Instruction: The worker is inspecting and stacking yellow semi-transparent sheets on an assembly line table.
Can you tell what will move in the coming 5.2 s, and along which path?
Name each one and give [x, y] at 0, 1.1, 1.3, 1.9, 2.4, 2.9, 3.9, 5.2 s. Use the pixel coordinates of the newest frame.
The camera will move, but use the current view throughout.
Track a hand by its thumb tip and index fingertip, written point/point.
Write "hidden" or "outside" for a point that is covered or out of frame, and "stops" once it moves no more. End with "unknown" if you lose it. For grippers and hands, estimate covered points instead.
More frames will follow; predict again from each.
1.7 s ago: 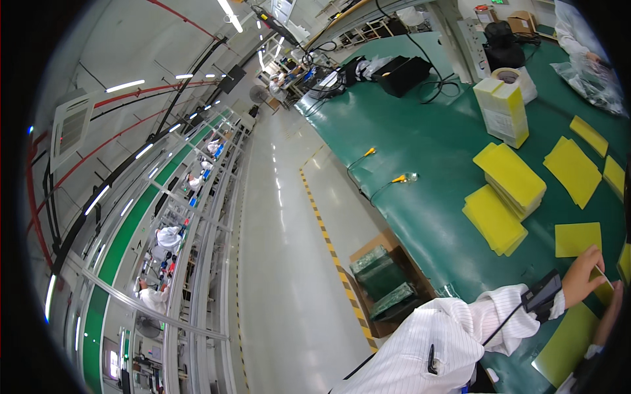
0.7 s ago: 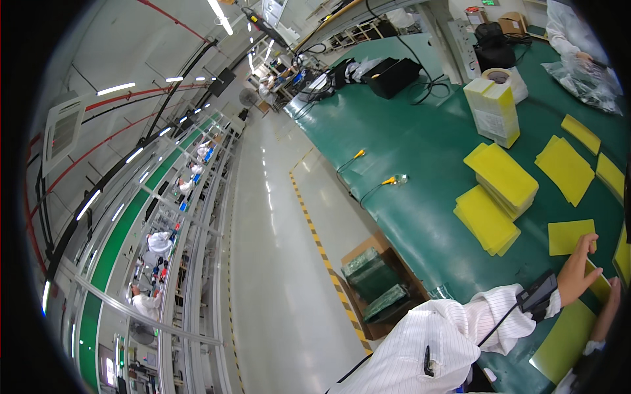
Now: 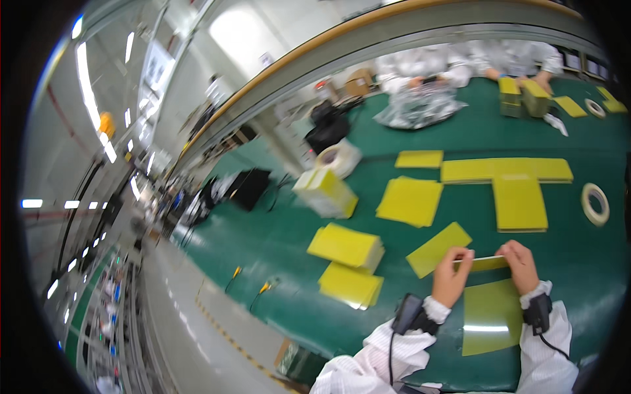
bunch of yellow translucent sheets: [483, 264] [482, 263] [484, 262] [483, 264] [480, 263] [482, 263] [489, 259] [489, 253]
right hand: [504, 248]/[502, 258] [502, 247]/[497, 257] [504, 247]/[499, 259] [505, 246]/[500, 258] [501, 248]/[497, 258] [497, 253]/[497, 258] [506, 249]/[502, 238] [515, 235]/[510, 241]

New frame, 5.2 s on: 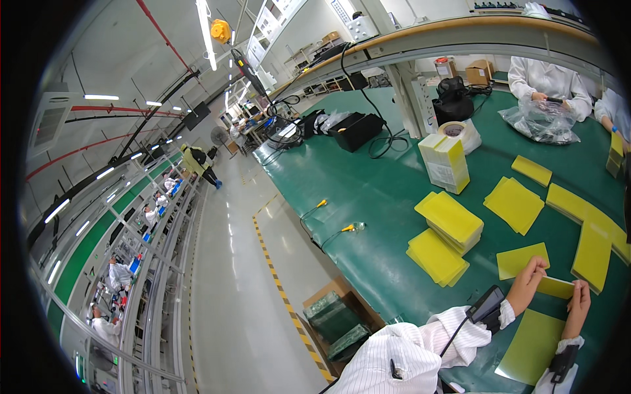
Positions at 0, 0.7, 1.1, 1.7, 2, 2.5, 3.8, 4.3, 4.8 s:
left hand: [541, 270]/[542, 267] [542, 276]/[545, 269] [543, 274]/[545, 269] [540, 278]/[539, 271] [543, 280]/[540, 271] [539, 278]/[538, 271] [537, 276]/[532, 279] [548, 269]/[547, 276] [546, 266]/[549, 279]
right hand: [578, 283]/[572, 287] [578, 284]/[571, 291] [575, 282]/[569, 291] [565, 288]/[563, 292] [564, 286]/[561, 293] [567, 284]/[561, 291] [566, 286]/[562, 289] [582, 282]/[571, 294] [589, 280]/[575, 287]

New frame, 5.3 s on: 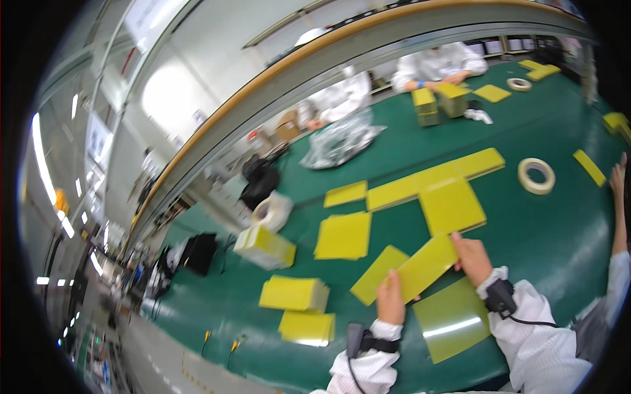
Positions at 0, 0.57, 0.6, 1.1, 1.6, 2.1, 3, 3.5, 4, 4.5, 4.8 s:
bunch of yellow translucent sheets: [426, 267] [415, 266] [412, 266] hidden hidden hidden [417, 268] [418, 266] [413, 263] stops
left hand: [390, 271]/[412, 276] [379, 275]/[391, 269] [377, 275]/[389, 267] [426, 272]/[417, 248] [461, 254]/[454, 234] [442, 254]/[440, 240] [386, 274]/[389, 272] [388, 272]/[397, 270] [387, 271]/[395, 268] stops
right hand: [455, 234]/[451, 257] [441, 242]/[434, 248] [439, 242]/[434, 245] [424, 236]/[425, 241] [426, 237]/[424, 240] [423, 240]/[421, 243] [440, 244]/[438, 251] [444, 241]/[446, 256] [445, 245]/[450, 259] [447, 246]/[447, 252] [447, 246]/[445, 253]

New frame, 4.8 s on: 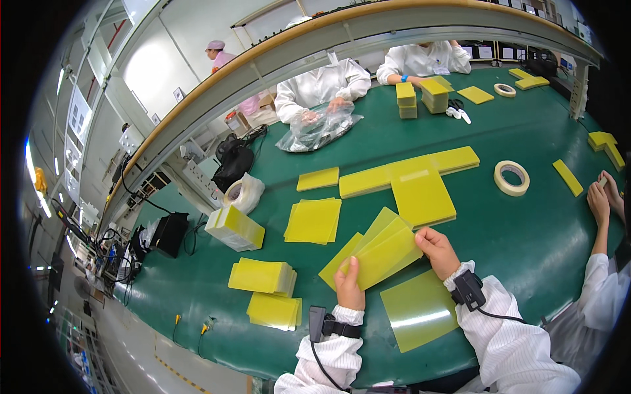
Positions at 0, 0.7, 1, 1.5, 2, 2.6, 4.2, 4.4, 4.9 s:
left hand: [351, 258]/[361, 254] [370, 259]/[367, 250] [366, 251]/[374, 245] [363, 250]/[373, 245] [362, 250]/[373, 245] [357, 255]/[369, 251] stops
right hand: [417, 237]/[414, 244] [426, 225]/[414, 238] [422, 227]/[421, 241] [420, 229]/[422, 242] [417, 233]/[424, 245] stops

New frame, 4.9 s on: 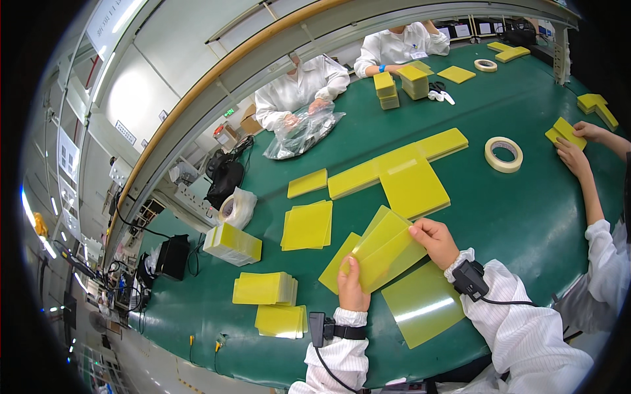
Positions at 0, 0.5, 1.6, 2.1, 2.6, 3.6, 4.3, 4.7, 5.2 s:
bunch of yellow translucent sheets: [385, 250] [388, 252] [397, 270] [376, 253] [388, 247] [364, 249] [366, 250] [369, 250] [374, 252]
left hand: [351, 258]/[363, 249] [353, 258]/[363, 249] [389, 281]/[398, 267] [378, 266]/[380, 248] [365, 252]/[383, 242] [362, 252]/[366, 242] [346, 251]/[368, 235] [353, 250]/[368, 237] [363, 252]/[364, 239]
right hand: [411, 229]/[412, 238] [409, 230]/[413, 240] [404, 235]/[410, 245] [402, 247]/[403, 246] [407, 236]/[400, 233] [412, 228]/[405, 213] [408, 233]/[397, 227] [406, 233]/[394, 226] [411, 228]/[410, 205]

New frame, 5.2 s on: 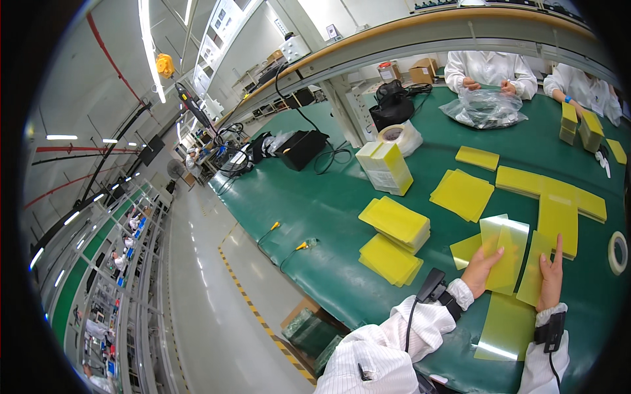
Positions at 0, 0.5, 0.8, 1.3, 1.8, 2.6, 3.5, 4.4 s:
bunch of yellow translucent sheets: [506, 254] [517, 265] [516, 270] [513, 267] [517, 265] [528, 281] [479, 250] [490, 270]
yellow rectangular sheet: [467, 250] [467, 250] [467, 250] [467, 250] [467, 250] [467, 250] [467, 250] [481, 276]
left hand: [501, 247]/[505, 237] [512, 259]/[515, 246] [514, 267]/[519, 254] [508, 264]/[511, 252] [495, 254]/[507, 250] [508, 291]/[520, 291] [461, 242]/[451, 229] [492, 275]/[475, 251]
right hand: [543, 256]/[551, 236] [536, 260]/[530, 258] [524, 267]/[522, 262] [529, 263]/[524, 260] [537, 255]/[550, 237] [545, 254]/[560, 240] [532, 260]/[532, 248] [506, 284]/[513, 266]

